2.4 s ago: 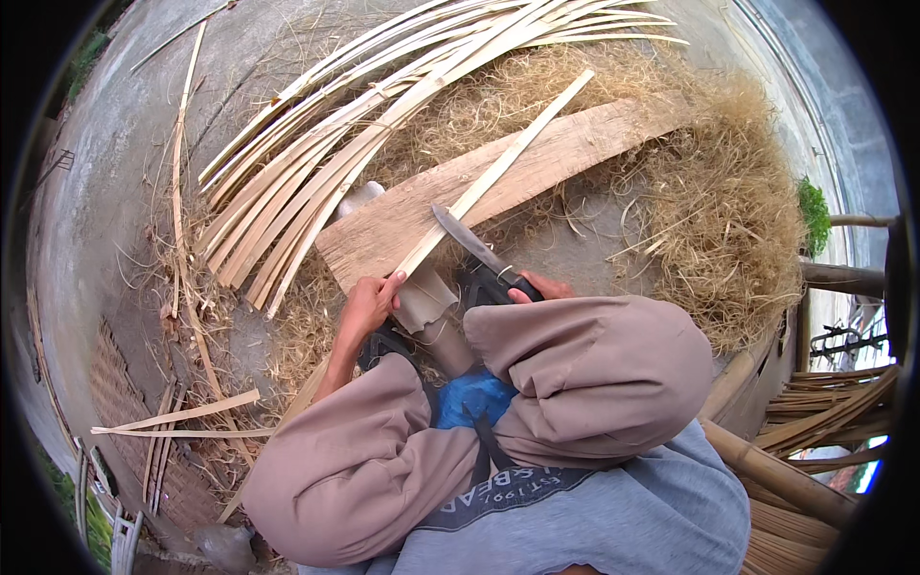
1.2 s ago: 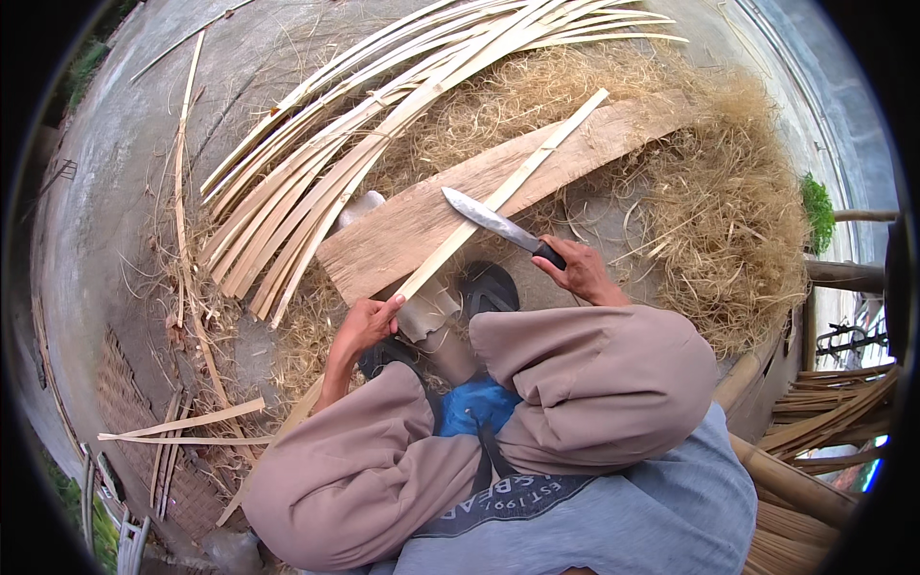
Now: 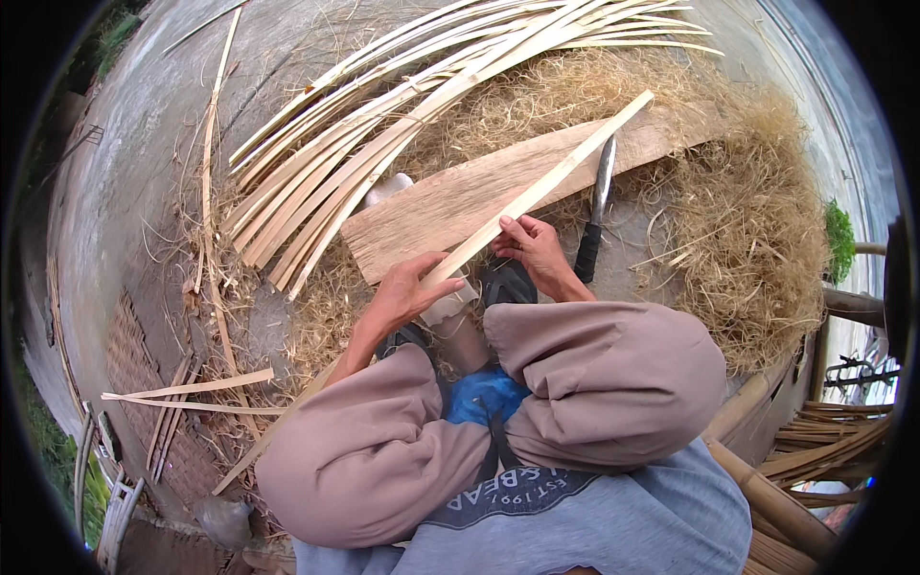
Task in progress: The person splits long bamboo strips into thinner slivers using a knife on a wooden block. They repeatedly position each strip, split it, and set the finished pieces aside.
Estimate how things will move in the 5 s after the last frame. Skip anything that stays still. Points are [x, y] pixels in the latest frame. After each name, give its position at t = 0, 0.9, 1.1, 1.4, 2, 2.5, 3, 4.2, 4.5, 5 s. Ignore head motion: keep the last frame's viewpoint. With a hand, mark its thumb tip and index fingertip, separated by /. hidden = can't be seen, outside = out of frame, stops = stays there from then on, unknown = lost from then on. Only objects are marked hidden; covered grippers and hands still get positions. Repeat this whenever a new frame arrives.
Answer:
knife with black handle: [598, 206] [598, 206] [598, 206] [598, 206] [598, 206] [598, 206] [598, 206] [598, 206] [598, 202] [638, 214]
long pale bamboo strip: [443, 270] [428, 269] [392, 272] [347, 275] [351, 290] [347, 287] [298, 310] [202, 402] stops
left hand: [455, 274]/[450, 259] [404, 291]/[400, 311] [345, 300]/[339, 316] [268, 310]/[260, 310] [360, 293]/[374, 296] [333, 309]/[348, 302] [382, 316]/[390, 313] [264, 325]/[241, 324] [300, 240]/[285, 229] [323, 239]/[314, 240]
right hand: [503, 217]/[494, 227] [515, 219]/[515, 221] [529, 188]/[537, 165] [460, 230]/[458, 221] [432, 277]/[433, 257] [437, 275]/[439, 255] [435, 287]/[435, 265] [535, 213]/[536, 200] [573, 251]/[598, 230] [611, 229]/[615, 237]

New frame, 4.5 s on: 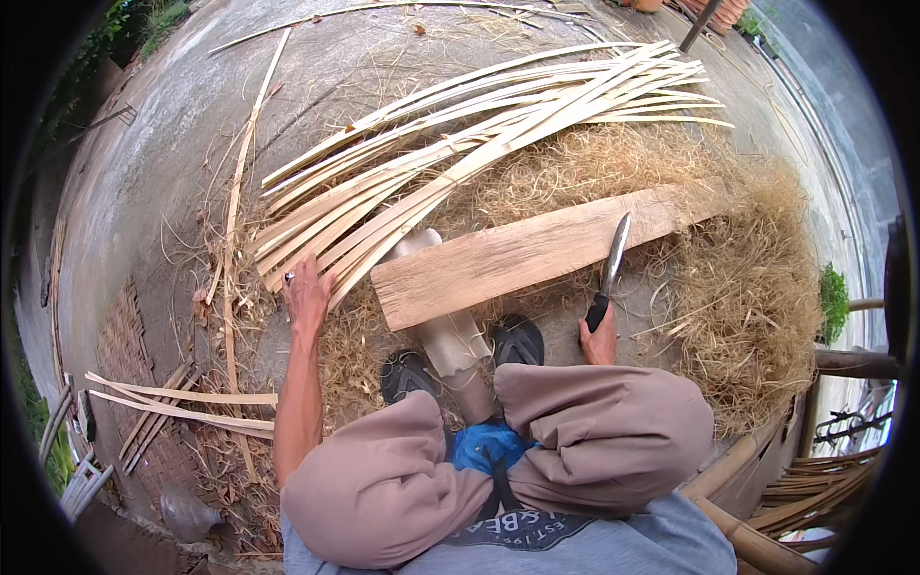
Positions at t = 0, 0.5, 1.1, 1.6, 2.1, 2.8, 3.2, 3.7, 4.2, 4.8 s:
knife with black handle: [609, 275] [645, 288] [513, 315] [624, 266] [657, 263] [616, 241] [618, 237] [498, 311] [573, 254] [532, 291]
long pale bamboo strip: hidden [494, 162] [582, 240] [558, 263] [559, 273] [538, 265] [549, 243] [564, 242] [560, 242] [575, 230]
left hand: [327, 272]/[314, 259] [360, 278]/[349, 277] [427, 354]/[410, 376] [372, 393]/[363, 415] [334, 395]/[328, 416] [299, 415]/[297, 435] [388, 347]/[380, 366] [424, 340]/[412, 352] [416, 350]/[403, 364] [432, 341]/[433, 322]
right hand: [581, 318]/[606, 300] [619, 301]/[621, 308] [536, 334]/[555, 337] [616, 283]/[624, 304] [642, 272]/[649, 292] [624, 262]/[639, 273] [620, 259]/[632, 279] [522, 335]/[546, 336] [588, 280]/[608, 292] [552, 322]/[570, 328]

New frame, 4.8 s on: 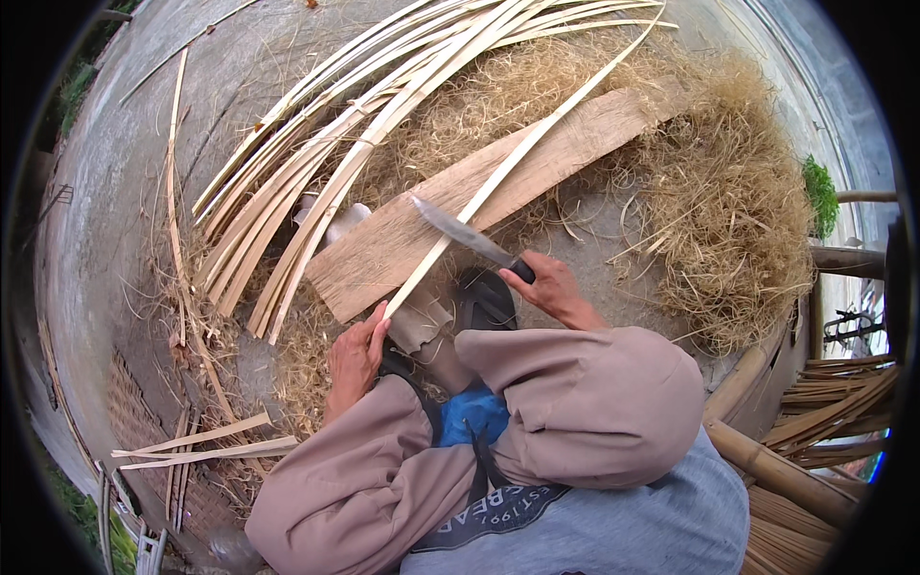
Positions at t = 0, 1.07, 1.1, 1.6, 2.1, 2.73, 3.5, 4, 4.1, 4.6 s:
knife with black handle: [477, 241] [602, 150] [586, 155] [488, 216] [525, 196] [411, 309] [449, 245] [412, 291] [434, 261] [392, 361]
long pale bamboo strip: [510, 162] [503, 169] [504, 170] [496, 164] [492, 168] [490, 161] [480, 153] [489, 151] [481, 153] [479, 148]
left hand: [385, 323]/[382, 303] [373, 333]/[379, 352] [373, 335]/[380, 357] [366, 336]/[376, 367] [370, 315]/[381, 341] [486, 184]/[458, 179] [500, 143]/[491, 157] [508, 136]/[497, 150] [503, 138]/[493, 152] [496, 135]/[490, 146]
right hand: [509, 269]/[533, 269] [570, 180]/[587, 200] [565, 184]/[583, 203] [510, 253]/[531, 254] [535, 236]/[557, 245] [454, 333]/[453, 326] [467, 270]/[468, 280] [439, 314]/[438, 295] [440, 313]/[440, 298] [431, 364]/[418, 335]

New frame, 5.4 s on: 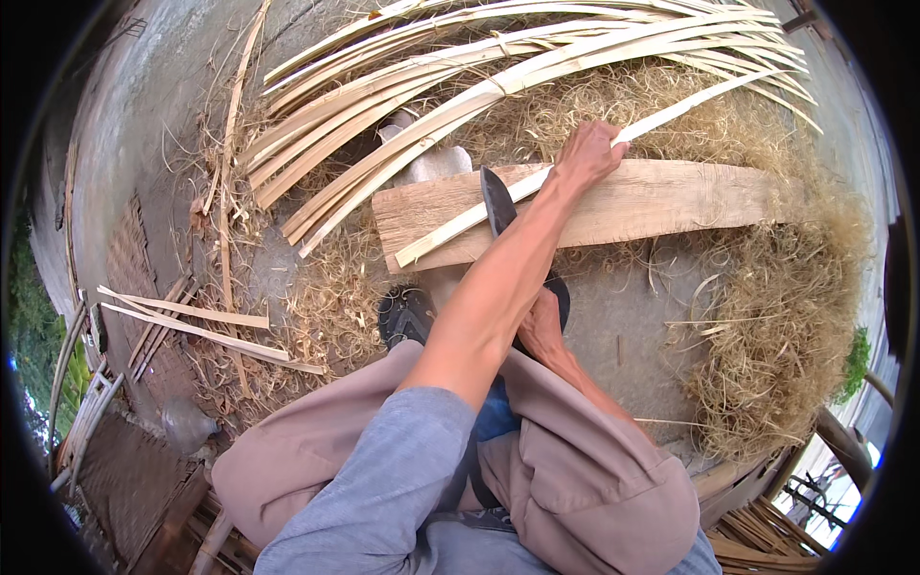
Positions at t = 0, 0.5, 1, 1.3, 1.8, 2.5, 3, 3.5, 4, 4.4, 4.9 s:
knife with black handle: [506, 237] [497, 251] [507, 247] [462, 274] [488, 261] [466, 276] [426, 338] [438, 310] [614, 263] [543, 238] [612, 241]
long pale bamboo strip: [592, 152] [595, 147] [597, 153] [596, 155] [594, 154] [594, 151] [591, 147] [596, 150] [594, 159] [604, 170] [605, 181]
left hand: [626, 149]/[620, 143] [620, 144]/[605, 153] [623, 152]/[610, 152] [624, 149]/[608, 152] [624, 150]/[604, 158] [623, 153]/[602, 159] [622, 152]/[601, 157] [627, 157]/[608, 149] [421, 230]/[397, 240] [434, 268]/[427, 299] [436, 277]/[423, 306]
right hand: [497, 310]/[492, 304] [517, 295]/[512, 295] [488, 304]/[497, 280] [475, 318]/[478, 295] [505, 299]/[506, 296] [499, 312]/[499, 301] [474, 347]/[478, 323] [481, 343]/[483, 320] [587, 304]/[602, 275] [537, 293]/[561, 295] [580, 279]/[593, 292]

